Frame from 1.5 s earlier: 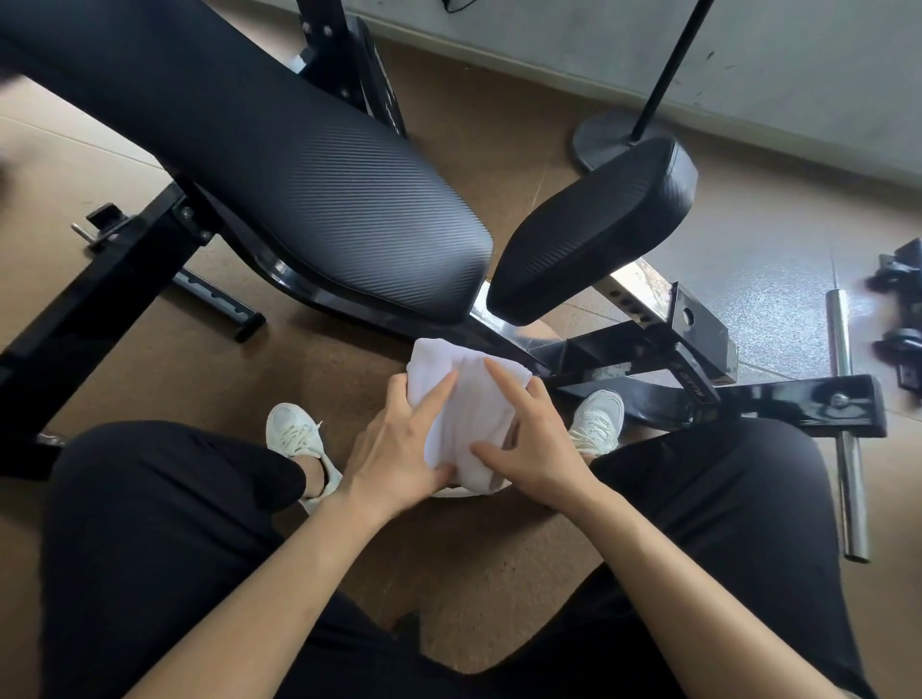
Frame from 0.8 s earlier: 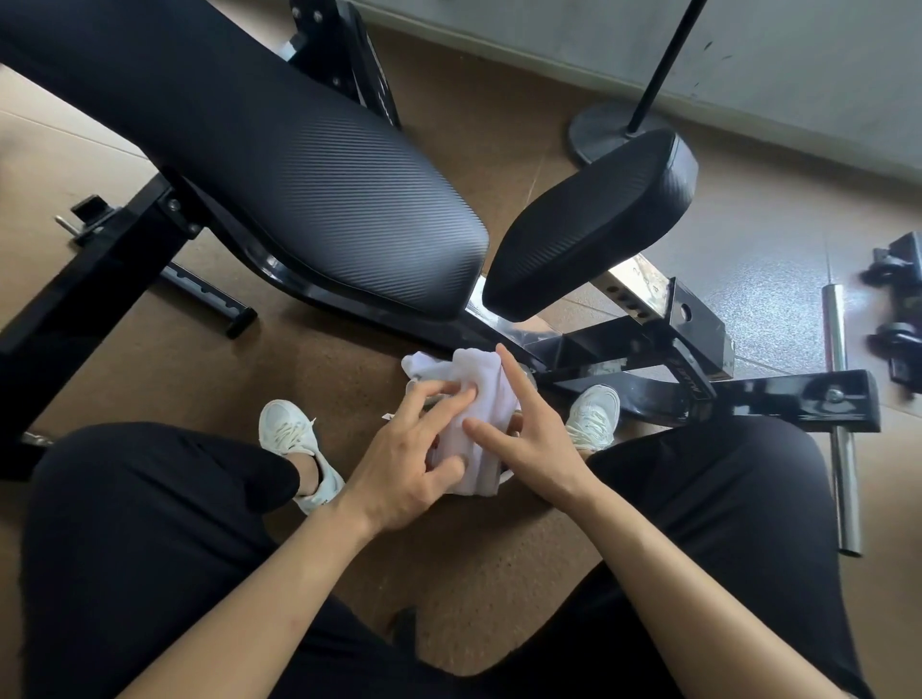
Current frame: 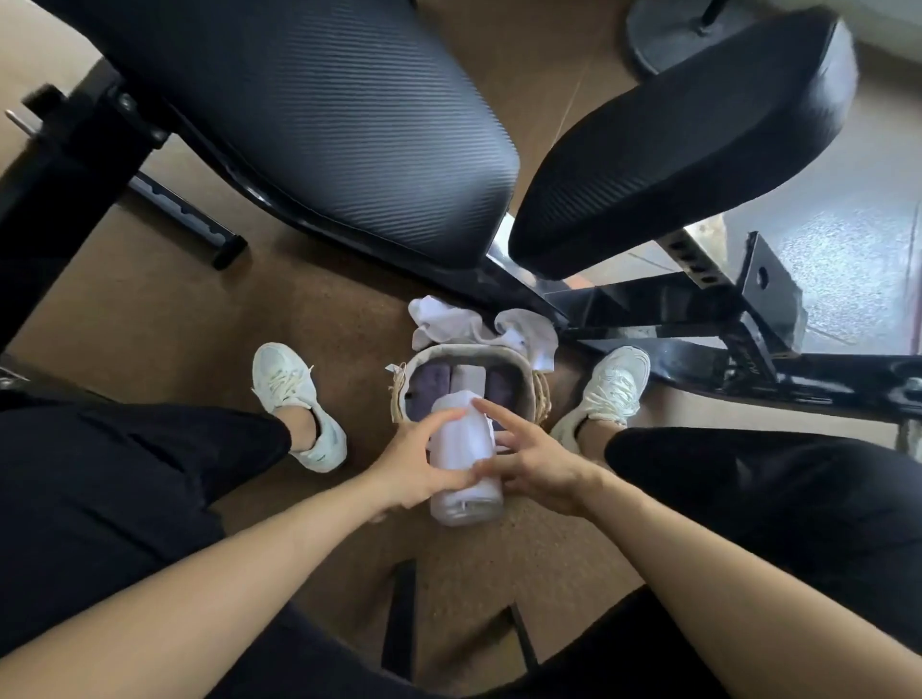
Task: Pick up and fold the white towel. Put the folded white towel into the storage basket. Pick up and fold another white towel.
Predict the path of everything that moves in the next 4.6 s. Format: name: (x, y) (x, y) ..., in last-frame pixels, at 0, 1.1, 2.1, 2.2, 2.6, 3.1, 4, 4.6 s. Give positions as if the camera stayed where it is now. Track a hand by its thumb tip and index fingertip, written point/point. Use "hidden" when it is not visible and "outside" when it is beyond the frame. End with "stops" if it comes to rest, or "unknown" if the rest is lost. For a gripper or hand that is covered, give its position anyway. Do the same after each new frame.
white towel: (464, 457) (447, 416) (439, 408) stops
white towel: (483, 327) (483, 327) (483, 327) (483, 327) (467, 313) (531, 352) (439, 532) (472, 575)
left hand: (481, 470)/(466, 406) (405, 392)/(402, 364) (419, 403)/(414, 379) (416, 407)/(416, 380) (437, 425)/(443, 396) (447, 396)/(449, 358) (376, 400)/(404, 393) (461, 479)/(436, 438)
right hand: (471, 470)/(470, 403) (450, 412)/(442, 371) (479, 363)/(476, 348) (510, 342)/(505, 319) (519, 338)/(523, 340) (554, 320)/(560, 322) (477, 510)/(493, 415) (476, 447)/(476, 447)

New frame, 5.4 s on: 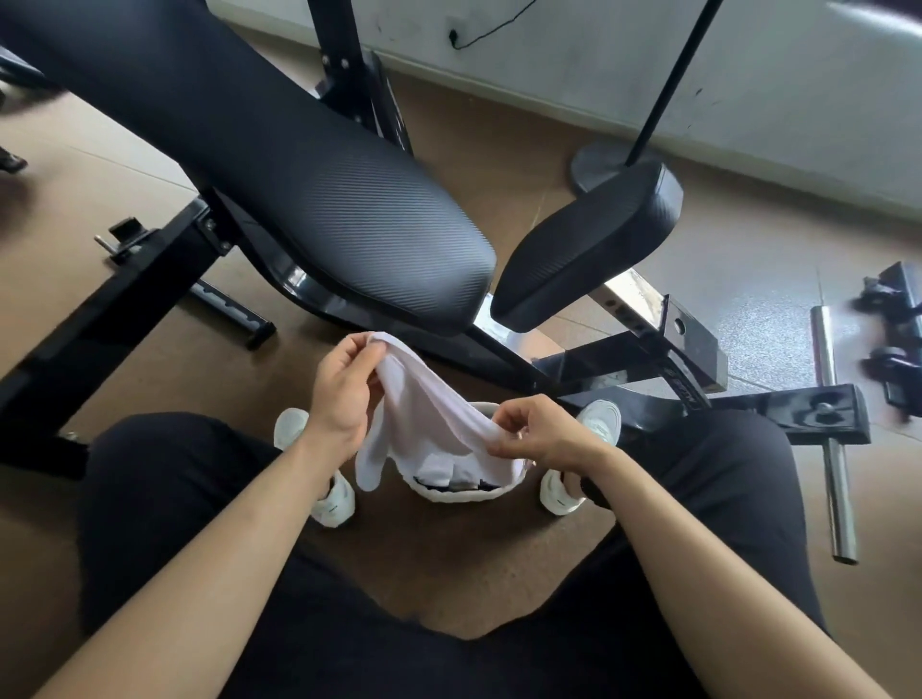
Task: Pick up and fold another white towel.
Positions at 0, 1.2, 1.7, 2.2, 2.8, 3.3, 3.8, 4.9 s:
white towel: (429, 418) (464, 398) (459, 449) (516, 399) (473, 423) (478, 443) (474, 416) (448, 428)
left hand: (377, 344)/(388, 348) (432, 368)/(441, 370) (449, 401)/(455, 393) (439, 407)/(448, 397) (457, 387)/(469, 380) (435, 395)/(445, 383) (460, 389)/(465, 380) (449, 382)/(456, 384)
right hand: (491, 448)/(494, 443) (506, 378)/(507, 352) (475, 393)/(477, 393) (557, 341)/(556, 345) (505, 392)/(504, 358) (509, 381)/(508, 384) (495, 393)/(502, 377) (466, 399)/(469, 390)

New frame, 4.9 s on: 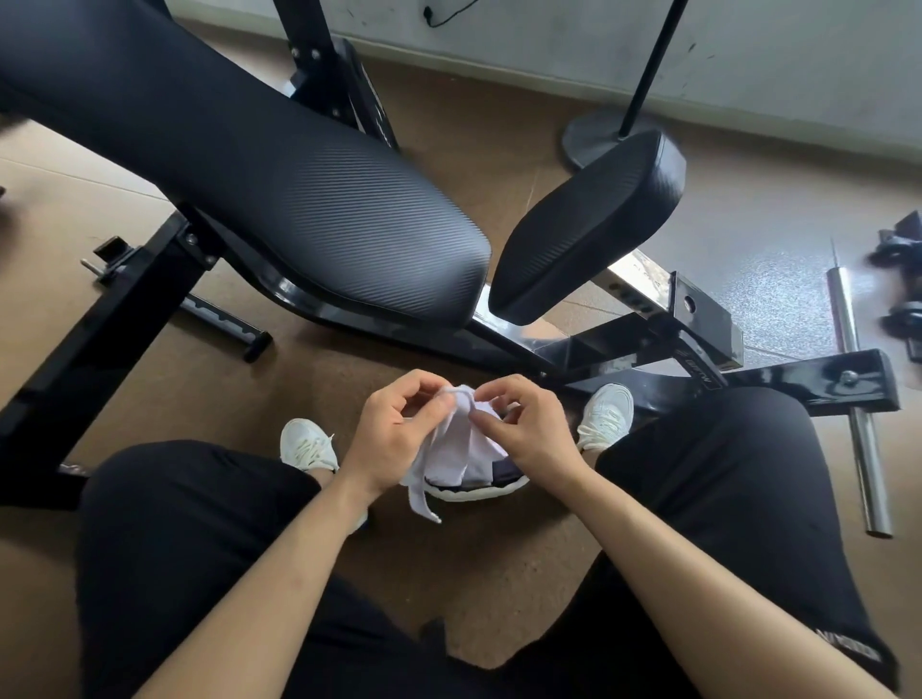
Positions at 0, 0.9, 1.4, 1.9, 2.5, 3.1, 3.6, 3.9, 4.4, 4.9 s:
white towel: (451, 444) (440, 432) (452, 413) (460, 425) (466, 411) (474, 436) (475, 441) (478, 442) (478, 442) (464, 433)
left hand: (448, 395)/(456, 395) (347, 364)/(357, 364) (342, 373)/(350, 367) (345, 379)/(351, 379) (376, 390)/(382, 393) (466, 415)/(471, 407) (451, 428)/(482, 408) (444, 419)/(468, 397) (431, 435)/(436, 423) (448, 418)/(449, 403)
right hand: (469, 409)/(471, 399) (540, 424)/(540, 388) (548, 399)/(556, 398) (561, 394)/(558, 388) (567, 370)/(564, 378) (485, 413)/(484, 407) (470, 426)/(488, 406) (491, 414)/(493, 408) (518, 404)/(513, 402) (482, 439)/(471, 383)

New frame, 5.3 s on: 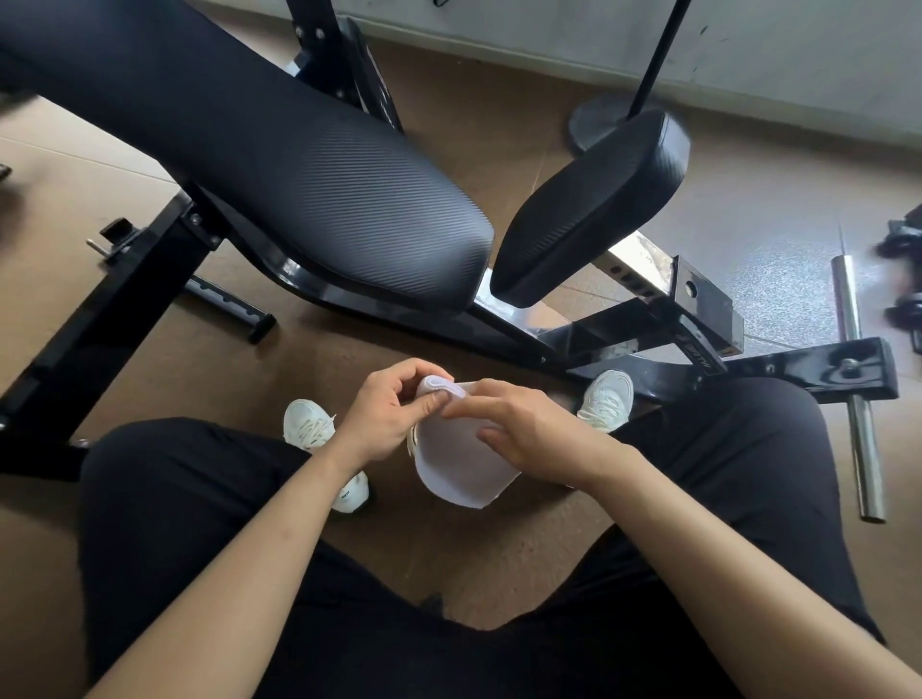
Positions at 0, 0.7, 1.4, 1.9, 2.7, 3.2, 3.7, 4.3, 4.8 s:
white towel: (461, 454) (514, 393) (512, 384) (488, 384) (473, 410) (483, 412) (480, 400) (481, 412) (483, 411)
left hand: (447, 396)/(452, 380) (469, 439)/(467, 416) (409, 375)/(420, 357) (437, 410)/(428, 351) (471, 423)/(460, 349) (459, 403)/(471, 355) (443, 374)/(429, 332) (479, 439)/(468, 365) (467, 432)/(458, 357)
right hand: (482, 430)/(433, 404) (576, 361)/(547, 324) (623, 371)/(612, 328) (565, 377)/(555, 335) (477, 429)/(470, 375) (496, 413)/(482, 343) (521, 399)/(507, 347) (507, 432)/(503, 365) (514, 430)/(494, 361)

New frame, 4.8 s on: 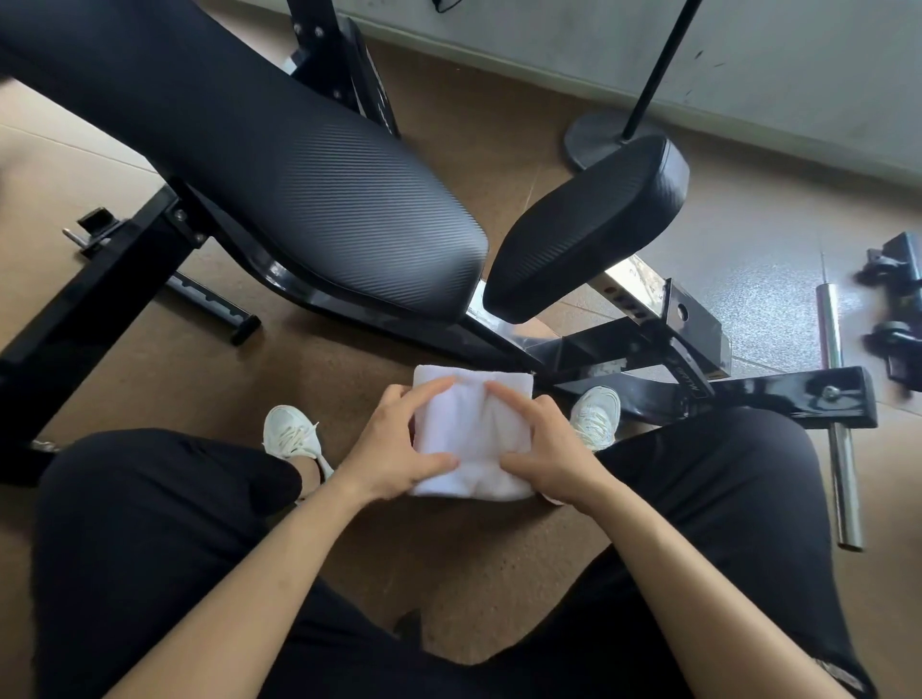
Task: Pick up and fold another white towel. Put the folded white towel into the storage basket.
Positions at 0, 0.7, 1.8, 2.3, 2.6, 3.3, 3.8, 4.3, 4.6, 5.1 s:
white towel: (473, 432) (476, 436) (474, 437) (457, 461) (469, 430) (465, 424) (476, 435) stops
left hand: (456, 454)/(449, 375) (487, 487)/(455, 377) (458, 408)/(438, 369) (447, 427)/(434, 432) (465, 402)/(453, 430) (463, 414)/(448, 425) (445, 434)/(446, 421) (449, 454)/(454, 425) (444, 460)/(455, 428) (445, 455)/(455, 421)
right hand: (503, 452)/(485, 380) (501, 457)/(489, 374) (487, 445)/(486, 382) (466, 464)/(472, 461) (467, 454)/(477, 425) (467, 444)/(467, 420) (484, 447)/(482, 434) (482, 460)/(477, 421) (483, 459)/(477, 422) (489, 457)/(481, 421)

